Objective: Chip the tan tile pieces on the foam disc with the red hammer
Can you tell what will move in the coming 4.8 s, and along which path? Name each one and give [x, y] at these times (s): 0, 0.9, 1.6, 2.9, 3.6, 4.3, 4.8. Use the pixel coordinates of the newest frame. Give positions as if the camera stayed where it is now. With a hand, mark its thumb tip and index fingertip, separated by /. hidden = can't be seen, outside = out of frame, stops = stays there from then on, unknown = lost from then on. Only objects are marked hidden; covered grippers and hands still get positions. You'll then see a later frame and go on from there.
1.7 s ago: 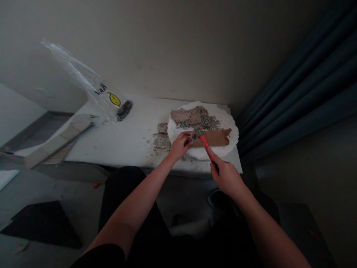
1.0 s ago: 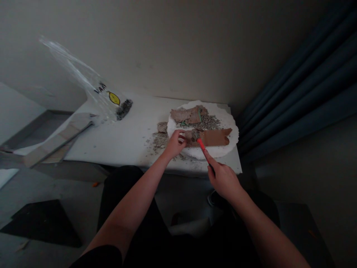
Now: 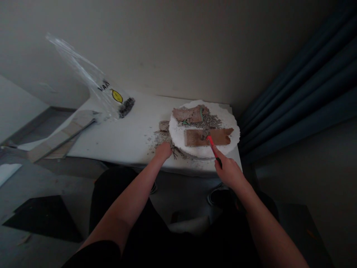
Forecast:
left hand: [171, 150]/[169, 148] [174, 134]/[174, 133] [195, 140]/[194, 140] [195, 142]/[195, 142] [187, 141]/[189, 135] [168, 144]/[168, 144] [169, 148]/[169, 148]
right hand: [217, 162]/[215, 144] [217, 161]/[215, 144] [216, 162]/[215, 144] [214, 165]/[212, 146] [212, 167]/[209, 148] [213, 166]/[211, 147] [218, 162]/[216, 144]

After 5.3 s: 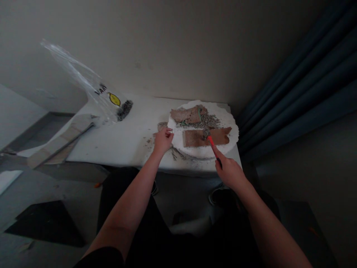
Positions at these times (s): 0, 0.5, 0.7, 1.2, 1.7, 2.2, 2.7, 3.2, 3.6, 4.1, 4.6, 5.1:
red hammer with black grip: [215, 151] [215, 150] [216, 150] [216, 150] [216, 150] [210, 152] [214, 151] [208, 155] [206, 157] [216, 151] stops
left hand: [173, 136]/[173, 133] [195, 141]/[193, 141] [195, 141]/[194, 141] [195, 142]/[194, 141] [195, 141]/[194, 141] [195, 142]/[194, 142] [196, 143]/[195, 143] [187, 138]/[189, 131] [172, 138]/[174, 132] [167, 150]/[167, 150] [165, 144]/[164, 140] [192, 137]/[194, 134]
right hand: [217, 162]/[215, 145] [217, 162]/[216, 144] [217, 162]/[216, 143] [217, 162]/[216, 143] [217, 162]/[216, 143] [215, 166]/[211, 146] [215, 165]/[213, 144] [212, 168]/[209, 148] [211, 169]/[206, 150] [218, 161]/[216, 144] stops

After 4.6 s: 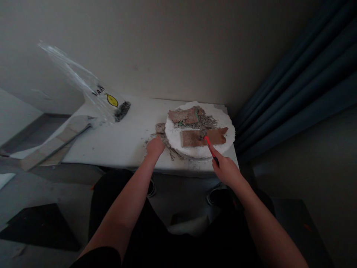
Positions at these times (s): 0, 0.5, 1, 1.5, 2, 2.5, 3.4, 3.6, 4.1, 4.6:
left hand: [163, 144]/[162, 141] [190, 137]/[192, 134] [186, 140]/[187, 141] [192, 139]/[192, 138] [194, 140]/[193, 142] stops

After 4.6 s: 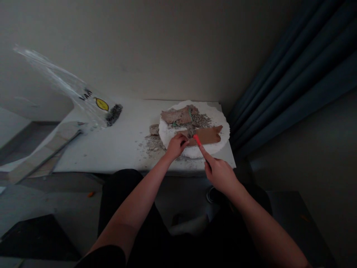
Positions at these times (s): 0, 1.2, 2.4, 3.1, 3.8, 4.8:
red hammer with black grip: [203, 151] [202, 154] [205, 153] [210, 150] [210, 151] [204, 151]
left hand: [189, 143]/[187, 145] [161, 150]/[161, 148] [181, 141]/[179, 137] [188, 141]/[190, 139] [190, 142]/[191, 141] [190, 144]/[187, 135]

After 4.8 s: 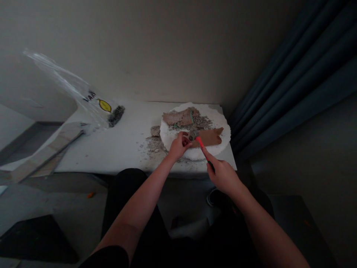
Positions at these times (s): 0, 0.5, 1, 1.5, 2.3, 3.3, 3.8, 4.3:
red hammer with black grip: [205, 153] [208, 152] [203, 155] [204, 154] [203, 153] [205, 137] [204, 142] [206, 142]
left hand: [191, 145]/[188, 136] [191, 145]/[188, 137] [184, 142]/[182, 132] [182, 144]/[184, 135] [181, 144]/[184, 135] [179, 153]/[180, 149] [201, 206]/[202, 196] [200, 210]/[202, 193]
right hand: [211, 164]/[207, 145] [209, 165]/[205, 146] [208, 168]/[204, 148] [207, 168]/[204, 148] [206, 168]/[202, 149] [204, 140]/[205, 128] [204, 141]/[208, 135] [210, 141]/[213, 134]

